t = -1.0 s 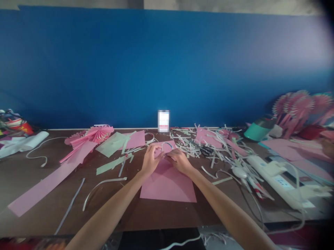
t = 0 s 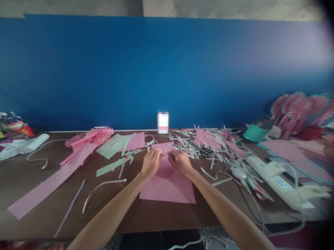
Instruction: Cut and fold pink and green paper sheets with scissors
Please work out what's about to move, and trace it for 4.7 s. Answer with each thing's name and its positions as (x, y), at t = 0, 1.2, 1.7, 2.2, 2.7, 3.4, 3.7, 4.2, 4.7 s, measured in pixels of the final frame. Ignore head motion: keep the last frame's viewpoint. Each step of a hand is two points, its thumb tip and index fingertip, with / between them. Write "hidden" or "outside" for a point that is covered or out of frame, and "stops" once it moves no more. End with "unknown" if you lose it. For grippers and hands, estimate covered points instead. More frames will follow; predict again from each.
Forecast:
pink paper sheet: (167, 181) (169, 180) (168, 176) (167, 175) (165, 172) (167, 168) (167, 165) stops
left hand: (163, 156)/(164, 156) (171, 171)/(168, 160) (167, 166)/(168, 156) (162, 163)/(166, 155) (161, 158)/(161, 158) (158, 154)/(157, 153) (154, 150)/(155, 150) stops
right hand: (171, 155)/(171, 158) (174, 152)/(172, 152) (172, 155)/(168, 153) (171, 154)/(168, 154) (171, 156)/(168, 152) (177, 153)/(173, 149) (180, 150)/(176, 147) (178, 149)/(175, 149) (174, 152)/(172, 153)

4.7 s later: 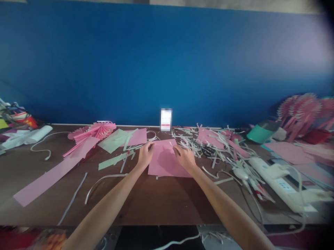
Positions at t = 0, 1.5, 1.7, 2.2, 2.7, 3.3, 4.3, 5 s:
pink paper sheet: (168, 161) (172, 171) (173, 173) (172, 175) (172, 176) (172, 177) (169, 165) (168, 164)
left hand: (155, 145)/(156, 147) (162, 149)/(164, 148) (163, 152)/(165, 149) (163, 151)/(166, 150) (162, 151)/(166, 149) (163, 151)/(166, 150) (157, 146)/(157, 151) (154, 145)/(156, 148)
right hand: (176, 150)/(174, 150) (170, 153)/(168, 156) (170, 154)/(169, 158) (170, 154)/(168, 158) (170, 154)/(168, 157) (171, 154)/(168, 157) (175, 149)/(172, 148) (179, 147)/(176, 146)

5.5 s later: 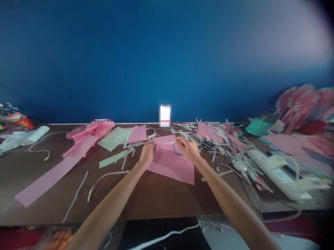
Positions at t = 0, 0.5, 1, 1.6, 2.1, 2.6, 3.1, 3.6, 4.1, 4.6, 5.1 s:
pink paper sheet: (171, 163) (172, 166) (174, 166) (173, 167) (174, 170) (175, 170) (175, 173) (175, 174) (174, 173) (172, 172) (171, 170)
thin white tape roll: (179, 148) (179, 149) (180, 149) (190, 156) (184, 151) (174, 139) (163, 131) (166, 130) (170, 133) (172, 136) (190, 155)
left hand: (156, 147)/(158, 147) (155, 153)/(161, 149) (160, 157)/(163, 151) (157, 153)/(161, 147) (161, 158)/(165, 151) (160, 158)/(164, 149) (160, 158)/(165, 150) (161, 159)/(165, 150) (159, 152)/(162, 149) (159, 146)/(160, 147) (158, 143)/(156, 142)
right hand: (178, 142)/(176, 141) (178, 141)/(176, 142) (179, 139)/(177, 141) (180, 150)/(176, 151) (177, 139)/(175, 144) (167, 128)/(166, 133) (156, 122)/(156, 126) (159, 120)/(160, 125) (167, 120)/(165, 125) (174, 123)/(170, 127) (182, 144)/(181, 149)

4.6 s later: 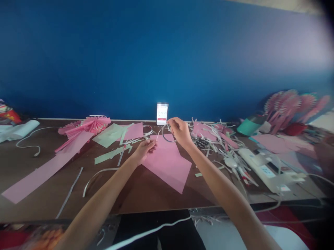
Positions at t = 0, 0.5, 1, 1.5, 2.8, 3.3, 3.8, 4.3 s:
thin white tape roll: (170, 133) (186, 152) (195, 164) (202, 167) (209, 166) (207, 169) stops
right hand: (172, 120)/(168, 124) (178, 141)/(177, 145) (184, 153)/(182, 155) (195, 160)/(189, 163) (205, 162)/(197, 159) (200, 165)/(198, 170) unknown

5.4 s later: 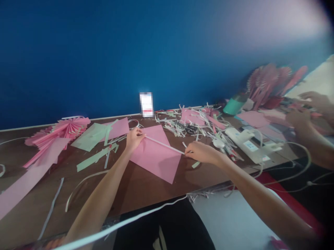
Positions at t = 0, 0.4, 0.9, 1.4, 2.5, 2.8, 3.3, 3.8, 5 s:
pink paper sheet: (157, 158) (157, 158) (157, 158) (158, 159) (159, 158) (157, 172) (150, 176) (150, 179) (143, 162)
thin white tape roll: hidden hidden hidden hidden (200, 153) (201, 157) hidden hidden (178, 140)
left hand: (145, 135)/(143, 133) (147, 135)/(143, 134) (146, 134)/(144, 134) (146, 135)/(146, 136) (143, 133)/(144, 133) (134, 148)/(135, 147) (128, 153)/(129, 154) (127, 157)/(131, 155) (117, 151)/(121, 148)
right hand: (187, 154)/(188, 159) (188, 154)/(188, 159) (188, 154)/(187, 159) (188, 155)/(188, 159) (190, 150)/(190, 154) (189, 152)/(185, 155) (189, 154)/(175, 152) (190, 157)/(177, 157) (174, 141)/(171, 141)

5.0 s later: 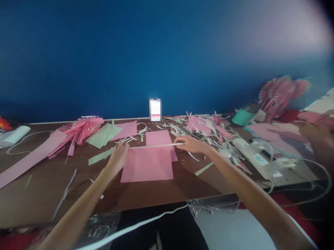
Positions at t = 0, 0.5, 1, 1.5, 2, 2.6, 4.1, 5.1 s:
pink paper sheet: (148, 163) (152, 159) (150, 163) (148, 163) (147, 166) (147, 168) (165, 155) (169, 160)
thin white tape roll: (183, 145) (179, 142) (175, 142) (174, 141) (177, 145) (176, 145) hidden hidden
left hand: (125, 150)/(129, 148) (168, 140)/(170, 138) (166, 142)/(167, 145) (166, 142)/(166, 146) (156, 135)/(157, 139) (159, 141)/(159, 144) (149, 142)/(150, 138) (150, 144)/(152, 138)
right hand: (179, 146)/(176, 146) (177, 140)/(173, 140) (170, 144)/(168, 144) (169, 145)/(168, 147) (173, 144)/(168, 143) (173, 145)/(169, 137) (170, 140)/(167, 134) (155, 144)/(156, 146)

